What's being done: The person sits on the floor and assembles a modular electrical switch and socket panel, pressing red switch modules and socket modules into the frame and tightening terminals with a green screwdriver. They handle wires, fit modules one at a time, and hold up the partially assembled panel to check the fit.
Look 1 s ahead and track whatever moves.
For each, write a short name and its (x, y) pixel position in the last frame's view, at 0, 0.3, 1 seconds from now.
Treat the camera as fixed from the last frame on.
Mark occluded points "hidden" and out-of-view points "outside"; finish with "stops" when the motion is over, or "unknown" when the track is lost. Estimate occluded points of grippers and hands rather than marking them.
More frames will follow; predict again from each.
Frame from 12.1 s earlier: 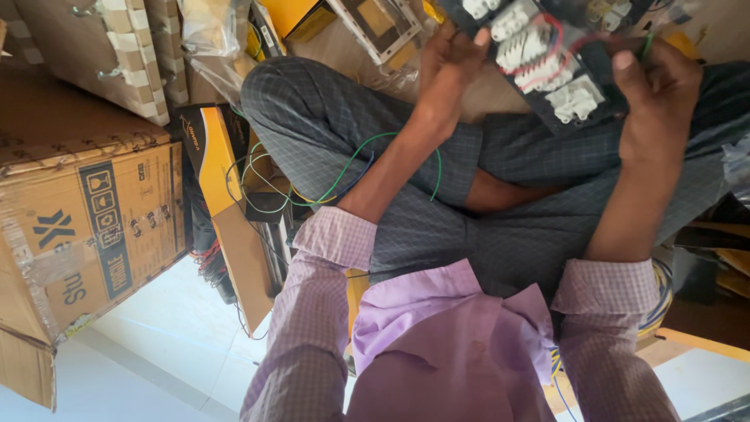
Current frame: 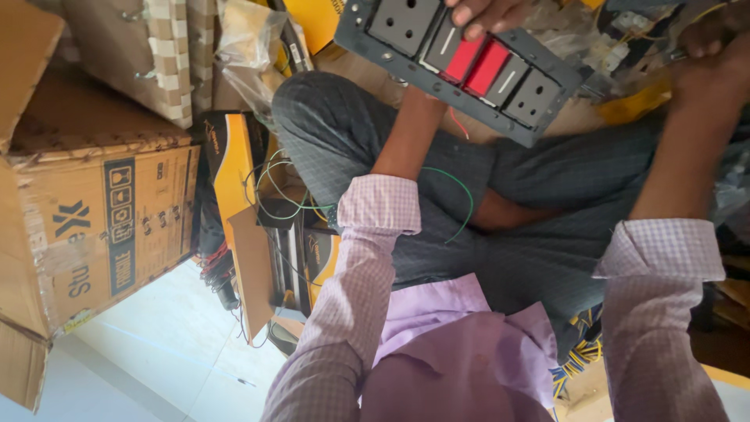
green screwdriver: (694, 49) (696, 48) (718, 33)

